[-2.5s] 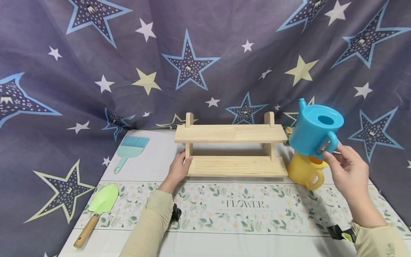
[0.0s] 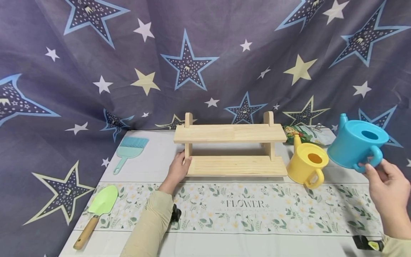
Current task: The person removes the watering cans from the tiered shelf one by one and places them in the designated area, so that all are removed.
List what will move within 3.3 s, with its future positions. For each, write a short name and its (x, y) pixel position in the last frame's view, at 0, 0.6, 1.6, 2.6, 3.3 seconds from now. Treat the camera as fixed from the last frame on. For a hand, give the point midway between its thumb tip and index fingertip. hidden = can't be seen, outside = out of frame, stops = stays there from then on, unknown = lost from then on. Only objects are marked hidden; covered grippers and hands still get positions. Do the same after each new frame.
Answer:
blue watering can: (358, 146) (348, 155) (342, 163) stops
right hand: (366, 159) (354, 170) (344, 176) (352, 178) (348, 176)

